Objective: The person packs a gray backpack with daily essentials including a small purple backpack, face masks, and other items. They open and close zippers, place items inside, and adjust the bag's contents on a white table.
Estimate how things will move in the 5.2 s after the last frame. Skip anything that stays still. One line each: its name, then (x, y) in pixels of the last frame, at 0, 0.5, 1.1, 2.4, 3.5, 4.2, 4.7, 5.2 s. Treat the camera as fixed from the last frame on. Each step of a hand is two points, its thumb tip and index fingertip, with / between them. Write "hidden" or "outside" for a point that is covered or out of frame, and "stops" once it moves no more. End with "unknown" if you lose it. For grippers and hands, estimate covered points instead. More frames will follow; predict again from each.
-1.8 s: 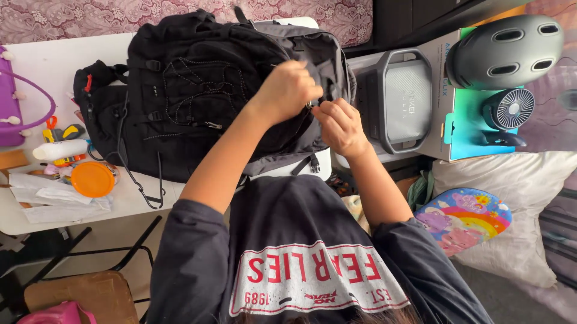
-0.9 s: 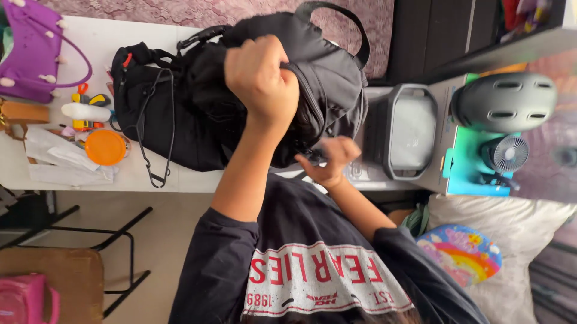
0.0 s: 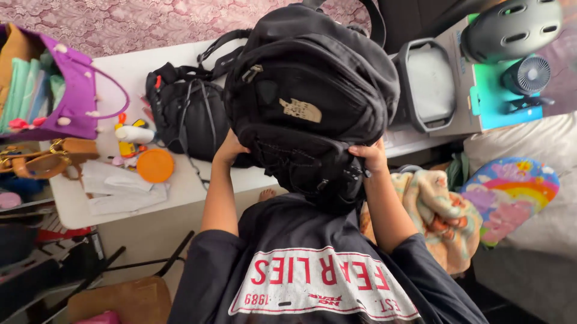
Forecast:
black North Face backpack: (308, 108) (286, 127) (310, 165) (392, 287) (448, 103) (478, 72) (533, 55) (539, 55)
gray backpack: outside outside outside outside outside outside outside (506, 11)
left hand: (253, 150)/(244, 115) (237, 170)/(224, 143) (237, 184)/(249, 154) (332, 278)/(337, 259) (397, 120)/(380, 100) (391, 102)/(382, 94) (381, 133)/(391, 118) (371, 93)/(370, 84)
right hand: (354, 146)/(354, 121) (338, 141)/(334, 132) (333, 211)/(352, 189) (397, 323)/(414, 307) (486, 121)/(489, 103) (512, 90)/(531, 64) (542, 90)/(572, 60) (547, 85)/outside

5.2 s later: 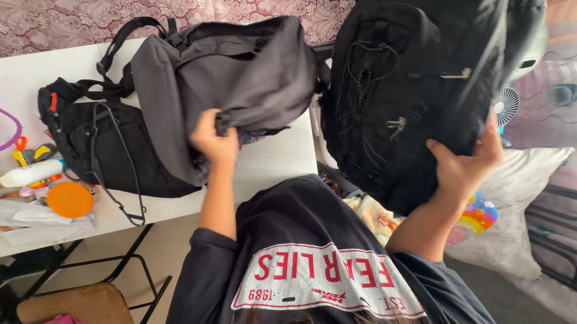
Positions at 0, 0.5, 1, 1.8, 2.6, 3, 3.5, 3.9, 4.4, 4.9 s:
black North Face backpack: (419, 99) (341, 125) (341, 111) (369, 125) (354, 100) (312, 77) stops
gray backpack: (221, 90) (103, 172) (154, 144) (191, 166) stops
small purple backpack: (248, 138) (248, 138) (248, 138) (235, 69) (302, 168) (296, 173) (296, 173) (282, 162) (268, 158) (271, 170)
left hand: (226, 124)/(220, 114) (114, 187)/(93, 189) (238, 119)/(231, 107) (259, 79)/(247, 58) (316, 140)/(311, 121) (316, 134)/(297, 131) (267, 164)/(250, 146) (287, 153)/(272, 140) (285, 132)/(285, 131) (268, 148)/(252, 138)
right hand: (428, 142)/(476, 102) (383, 139)/(407, 92) (387, 136)/(418, 91) (397, 159)/(426, 119) (361, 99)/(381, 74) (335, 123)/(328, 113) (374, 97)/(380, 100) (331, 143)/(353, 116) (304, 168)/(302, 140) (353, 120)/(350, 112)

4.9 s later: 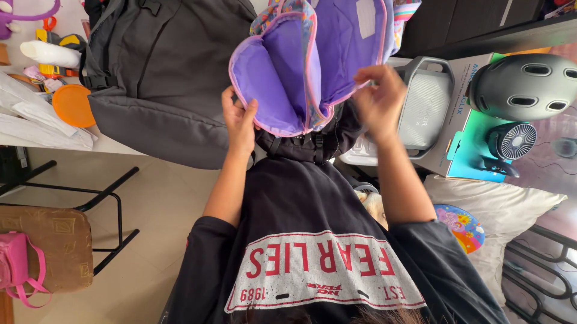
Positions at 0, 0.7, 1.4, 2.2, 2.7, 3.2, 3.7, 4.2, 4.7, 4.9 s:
small purple backpack: (307, 67) (320, 58) (324, 100) (296, 85) (302, 80) (338, 70) (356, 95) (323, 125) (357, 87) (348, 86)
left hand: (257, 99)/(242, 84) (297, 107)/(271, 84) (317, 140)/(304, 128) (224, 46)/(226, 65) (225, 38)/(217, 42) (293, 121)/(290, 113) (335, 134)/(320, 126) (309, 150)/(300, 150) (392, 94)/(392, 80) (330, 92)/(331, 65)
right hand: (354, 94)/(356, 83) (314, 108)/(315, 103) (319, 116)/(321, 118) (310, 84)/(320, 73) (272, 141)/(273, 126) (297, 127)/(301, 120) (347, 114)/(355, 114) (334, 65)/(334, 67) (356, 118)/(358, 100) (369, 89)/(384, 75)

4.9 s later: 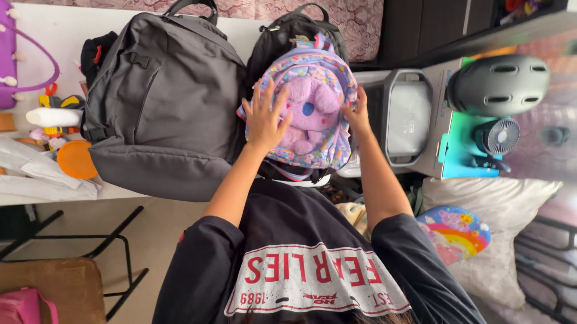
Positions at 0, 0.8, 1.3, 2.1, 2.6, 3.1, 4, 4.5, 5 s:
gray backpack: (164, 108) (164, 108) (157, 122) (124, 135) (133, 135) (140, 136) (147, 146) (193, 113) (203, 101)
small purple backpack: (302, 108) (240, 110) stops
left hand: (291, 115)/(286, 91) (188, 110)/(178, 102) (163, 95)/(167, 98) (174, 128)/(191, 126) (189, 133)/(197, 135) (189, 138)/(192, 134) (197, 225)/(204, 207) (136, 211)/(131, 192) (236, 83)/(214, 78)
right hand: (340, 104)/(354, 88) (258, 109)/(261, 88) (203, 96)/(206, 96) (178, 139)/(180, 124) (197, 126)/(200, 114) (216, 132)/(215, 117) (180, 90)/(160, 50) (289, 81)/(300, 51) (254, 118)/(254, 85)

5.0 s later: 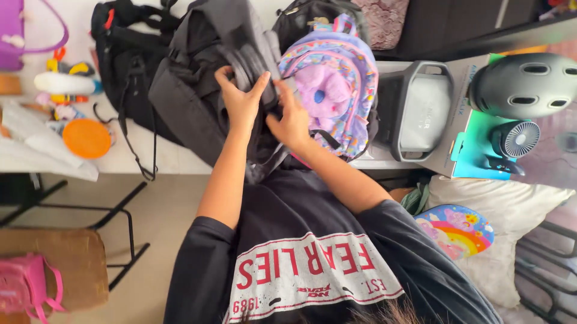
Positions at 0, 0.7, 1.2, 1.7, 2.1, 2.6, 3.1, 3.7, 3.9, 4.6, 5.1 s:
gray backpack: (221, 90) (226, 92) (164, 120) (170, 145) (174, 148) (194, 140) (191, 141) (202, 127) (207, 122) (213, 109) (219, 119)
small purple backpack: (329, 95) (331, 95) (231, 51) (193, 149) (234, 103) (225, 112) (212, 123) (237, 94) (237, 94) hidden hidden
left hand: (262, 77)/(238, 67) (206, 126)/(196, 107) (154, 182)/(138, 141) (145, 175)/(119, 136) (205, 172)/(193, 137) (208, 188)/(194, 150) (176, 193)/(151, 154) (212, 105)/(196, 72) (221, 61)/(197, 30) (247, 148)/(250, 138) (281, 163)/(270, 161)
right hand: (274, 114)/(280, 80) (347, 80)/(364, 60) (263, 66)/(309, 51) (232, 155)/(232, 128) (249, 143)/(250, 134) (257, 135)/(262, 131) (242, 98)/(233, 89) (242, 131)/(238, 123) (259, 172)/(255, 167) (273, 144)/(277, 142) (281, 157)/(290, 161)

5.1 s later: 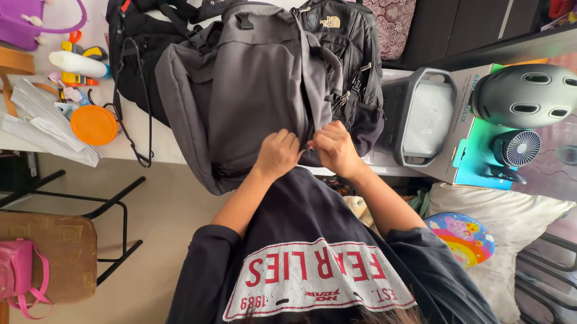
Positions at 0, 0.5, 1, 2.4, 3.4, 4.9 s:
gray backpack: (248, 99) (254, 114) (248, 116) (242, 124) (340, 95) (371, 49)
left hand: (306, 149)/(295, 146) (315, 175)/(296, 170) (313, 135)/(304, 138) (269, 92)/(258, 41) (279, 34)/(274, 38) (332, 107)/(318, 102)
right hand: (310, 140)/(320, 144) (337, 69)/(349, 75) (317, 78)/(330, 86) (298, 111)/(310, 88) (422, 26)/(431, 19) (330, 94)/(331, 92)

